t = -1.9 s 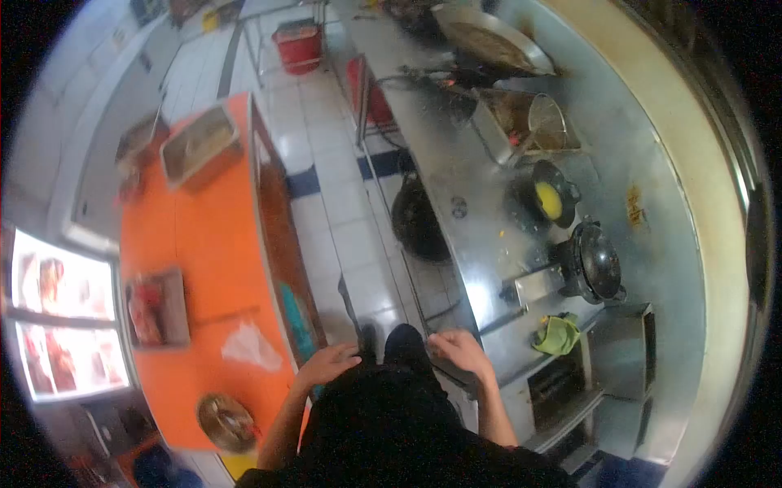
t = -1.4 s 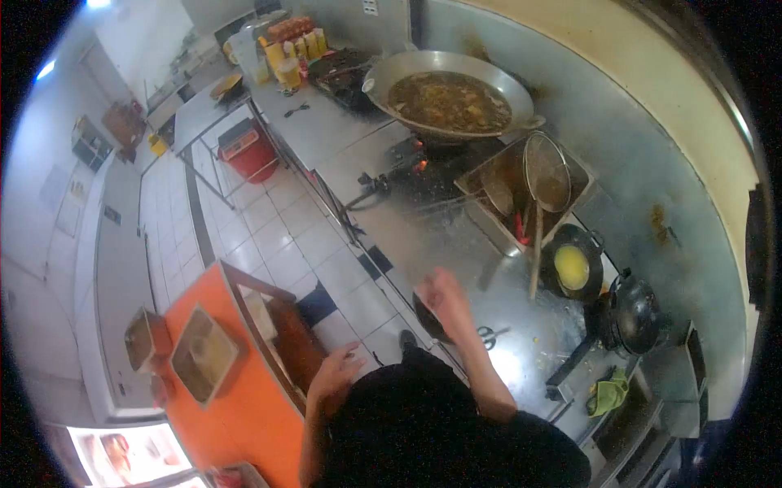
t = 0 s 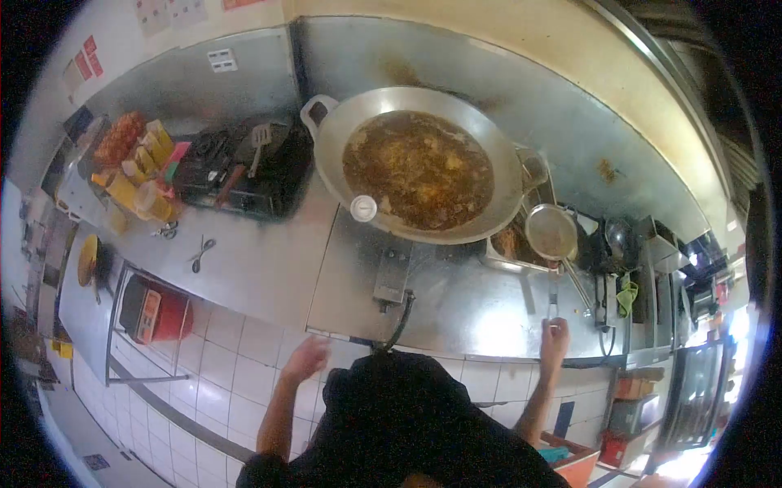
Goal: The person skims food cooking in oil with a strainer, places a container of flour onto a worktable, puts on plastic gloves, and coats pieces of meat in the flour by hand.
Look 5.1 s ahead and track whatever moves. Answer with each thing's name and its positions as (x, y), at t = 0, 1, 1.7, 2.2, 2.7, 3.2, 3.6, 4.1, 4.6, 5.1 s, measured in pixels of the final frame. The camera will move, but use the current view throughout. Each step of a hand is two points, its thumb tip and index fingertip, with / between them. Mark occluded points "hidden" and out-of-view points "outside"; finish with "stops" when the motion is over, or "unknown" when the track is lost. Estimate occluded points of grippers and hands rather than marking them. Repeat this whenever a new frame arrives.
long-handled wire mesh strainer: (551, 232) (465, 162) (404, 153) (411, 155) (455, 141) (443, 138) (468, 130) (424, 161) (403, 128) (464, 128)
left hand: (314, 342)/(330, 347) (341, 398)/(361, 407) (335, 400)/(358, 404) (343, 396)/(361, 400) (341, 400)/(358, 402) (345, 396)/(361, 396) (347, 396)/(362, 395) (339, 398)/(355, 398) (333, 395)/(350, 398) (338, 392)/(356, 395)
right hand: (548, 319)/(550, 322) (514, 195)/(509, 188) (445, 182)/(446, 178) (490, 181)/(489, 184) (507, 187)/(505, 173) (511, 203)/(508, 184) (523, 189)/(522, 171) (477, 183)/(476, 173) (460, 158)/(456, 159) (507, 168)/(508, 161)

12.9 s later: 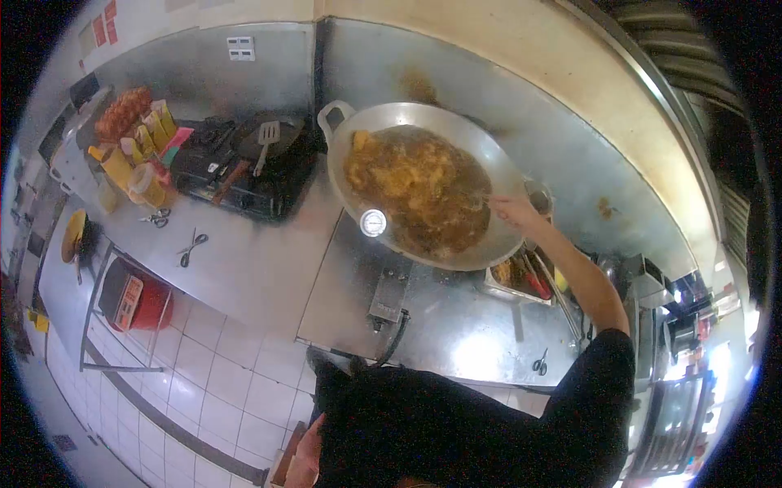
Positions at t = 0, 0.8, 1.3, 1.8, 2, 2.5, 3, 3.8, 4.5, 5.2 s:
long-handled wire mesh strainer: (428, 181) (452, 153) (517, 164) (492, 224) (464, 237) (453, 226) (487, 228) (438, 139) (392, 191) (480, 210)
right hand: (491, 206)/(487, 202) (511, 196)/(512, 181) (574, 222)/(575, 207) (557, 267)/(551, 248) (544, 278)/(538, 266) (544, 295)/(539, 281) (576, 285)/(569, 276) (492, 179)/(491, 178) (487, 228)/(481, 213) (567, 266)/(566, 245)

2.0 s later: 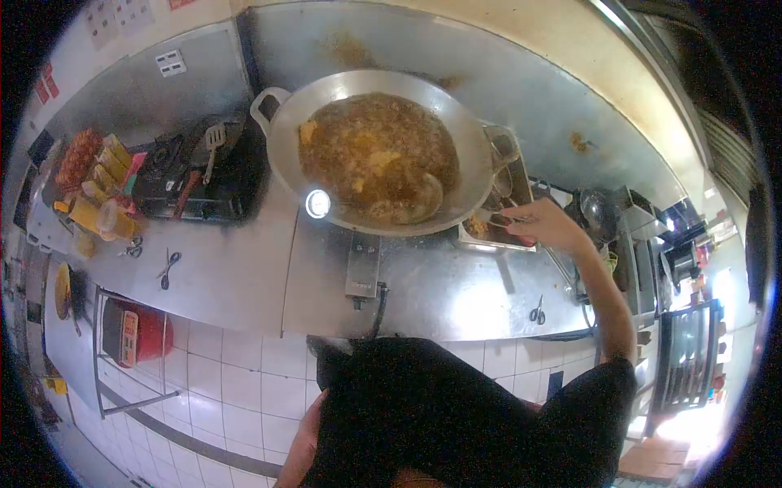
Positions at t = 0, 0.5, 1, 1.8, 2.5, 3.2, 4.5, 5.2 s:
long-handled wire mesh strainer: (415, 199) (406, 188) (442, 184) (375, 102) (327, 167) (427, 167) (442, 157) (353, 111)
right hand: (513, 228)/(506, 216) (519, 246)/(511, 232) (553, 231)/(544, 221) (440, 131)/(439, 130) (435, 186)/(428, 169) (537, 212)/(532, 189) (530, 206)/(523, 203) (404, 142)/(408, 131)

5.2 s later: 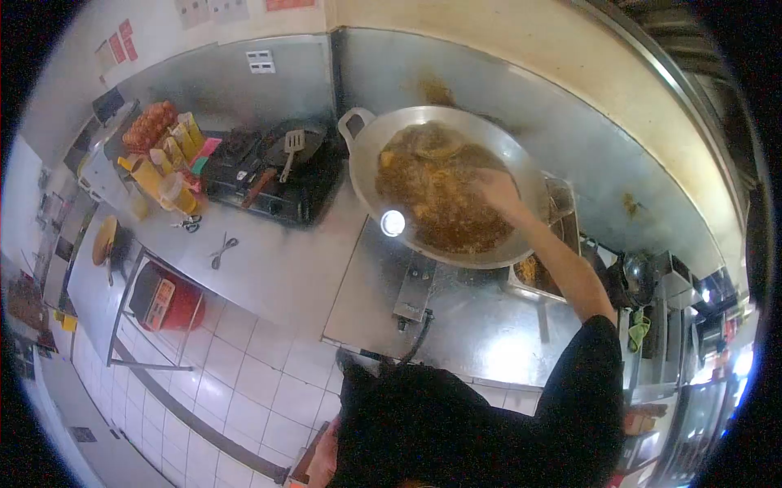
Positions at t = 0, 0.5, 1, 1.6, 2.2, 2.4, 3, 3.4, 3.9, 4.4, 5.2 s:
long-handled wire mesh strainer: (434, 145) (423, 153) (534, 172) (598, 238) (571, 256) (552, 259) (523, 264) hidden hidden hidden hidden
right hand: (476, 182)/(480, 173) (488, 202)/(485, 193) (574, 252)/(577, 235) (598, 320)/(609, 302) (563, 348)/(572, 326) (556, 347)/(563, 323) (461, 361)/(501, 352) (327, 398)/(334, 392) (255, 436)/(262, 439) (160, 458)/(164, 461) (142, 454)/(143, 450)

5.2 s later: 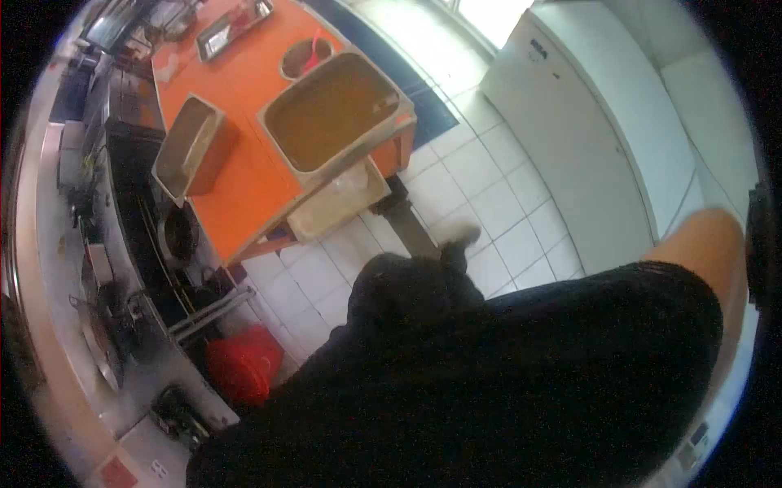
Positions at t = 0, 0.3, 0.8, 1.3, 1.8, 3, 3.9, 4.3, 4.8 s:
rectangular container of orange-tinted flour: hidden hidden (342, 105) (342, 105) (342, 105) (342, 105) (378, 74) (410, 30) outside
small sieve with red handle: hidden hidden (337, 118) (337, 118) (337, 118) (305, 73) (309, 66) (309, 66) hidden
left hand: (581, 423)/(599, 417) (609, 286)/(619, 285) (493, 73)/(487, 79) (429, 20)/(423, 24) (372, 82)/(371, 96) (327, 69)/(323, 78) (337, 98)/(333, 110) (372, 54)/(378, 60) outside
right hand: (466, 365)/(463, 366) (518, 298)/(515, 301) (584, 132)/(584, 136) (480, 34)/(479, 36) (446, 43)/(447, 40) (366, 91)/(367, 94) (403, 47)/(409, 53) (442, 2)/(443, 6) outside

